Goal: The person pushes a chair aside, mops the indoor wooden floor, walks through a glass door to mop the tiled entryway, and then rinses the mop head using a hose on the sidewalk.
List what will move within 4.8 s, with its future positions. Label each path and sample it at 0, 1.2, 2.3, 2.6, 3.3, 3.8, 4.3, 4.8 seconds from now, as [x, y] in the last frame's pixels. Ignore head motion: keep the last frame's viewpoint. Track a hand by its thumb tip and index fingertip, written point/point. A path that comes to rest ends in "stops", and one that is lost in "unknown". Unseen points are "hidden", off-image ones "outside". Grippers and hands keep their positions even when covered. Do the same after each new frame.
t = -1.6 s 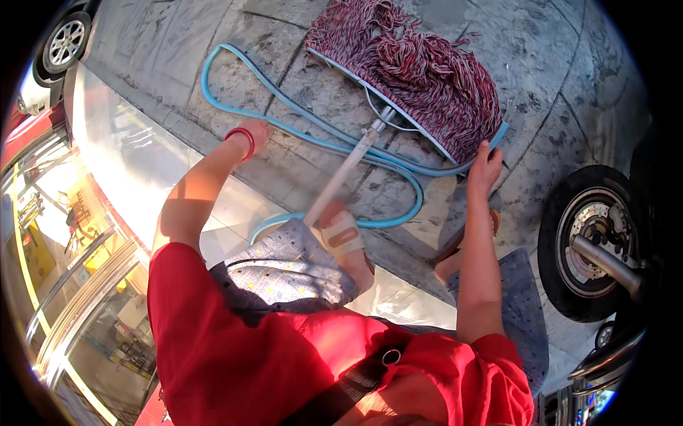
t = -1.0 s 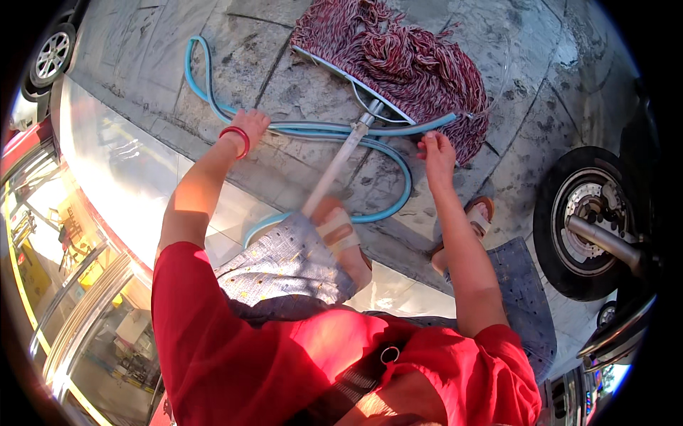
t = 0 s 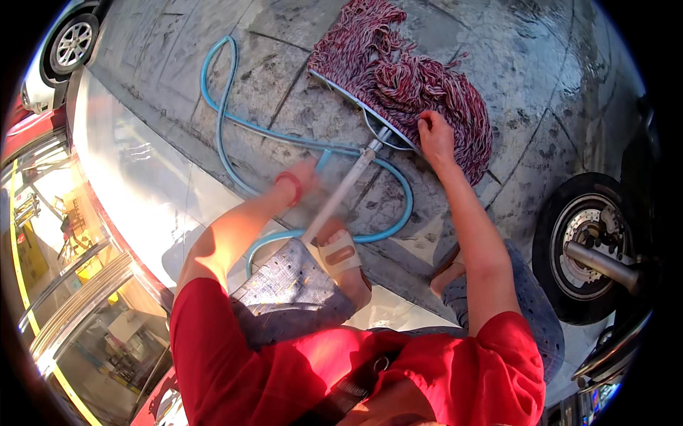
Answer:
light blue garden hose: [267, 133] [296, 117] [296, 117] [296, 117] [296, 117] [296, 117] [296, 117] [266, 129]
wide red-and-white string mop: [399, 96] [408, 85] [436, 106] [449, 118] [439, 106] [447, 114] [444, 115] [441, 109]
left hand: [316, 175]/[312, 168] [398, 37]/[375, 25] [442, 71]/[432, 68] [455, 102]/[439, 90] [456, 103]/[446, 102] [438, 143]/[434, 135] [451, 84]/[437, 83] [351, 155]/[345, 143]
right hand: [422, 122]/[424, 117] [438, 98]/[454, 83] [447, 80]/[455, 82] [456, 114]/[457, 112] [454, 123]/[454, 132] [437, 151]/[443, 148] [455, 108]/[457, 115] [492, 113]/[503, 110]

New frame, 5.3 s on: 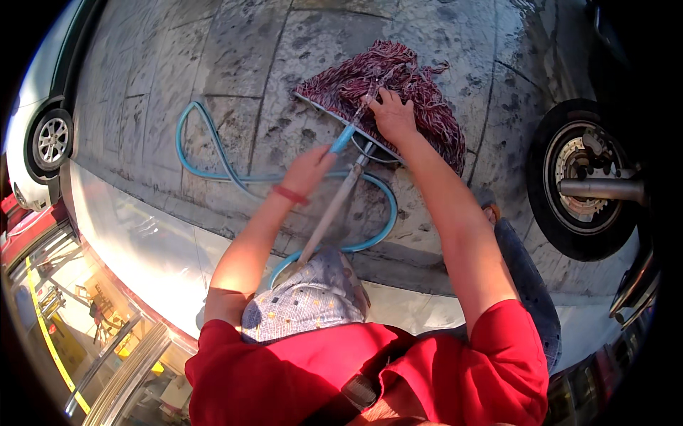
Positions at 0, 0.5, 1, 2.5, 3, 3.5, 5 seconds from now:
light blue garden hose: [245, 179] [253, 180] [259, 176] [233, 173] [227, 176] [235, 173] [231, 187]
left hand: [334, 159]/[330, 157] [349, 178]/[348, 171] [348, 194]/[349, 183] [287, 210]/[292, 201] [284, 207]/[290, 202] [292, 225]/[295, 217] [299, 212]/[301, 203]
right hand: [379, 115]/[368, 99] [405, 117]/[412, 105] [419, 92]/[428, 87] [335, 90]/[338, 79] [328, 98]/[332, 94] [349, 93]/[353, 85] [360, 161]/[377, 160]

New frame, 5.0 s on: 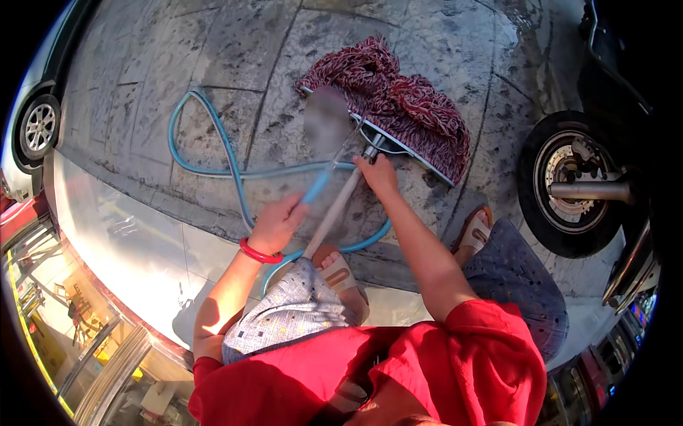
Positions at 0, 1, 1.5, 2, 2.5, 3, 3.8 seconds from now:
light blue garden hose: [238, 177] [262, 178] [253, 171] [251, 158] [245, 179] [272, 176] [280, 164]
wide red-and-white string mop: [390, 110] outside [377, 80] [372, 108] [371, 109] [377, 113] [380, 102]
left hand: [303, 207]/[304, 199] [240, 154]/[251, 140] [296, 178]/[296, 184] [263, 168]/[267, 175] [293, 154]/[293, 162] [366, 191]/[365, 186] [346, 183]/[350, 170]
right hand: [360, 161]/[376, 162] [372, 21]/[378, 30] [340, 130]/[343, 139] [338, 171]/[339, 180] [337, 178]/[337, 185] [357, 189]/[354, 196] [425, 66]/[444, 69]

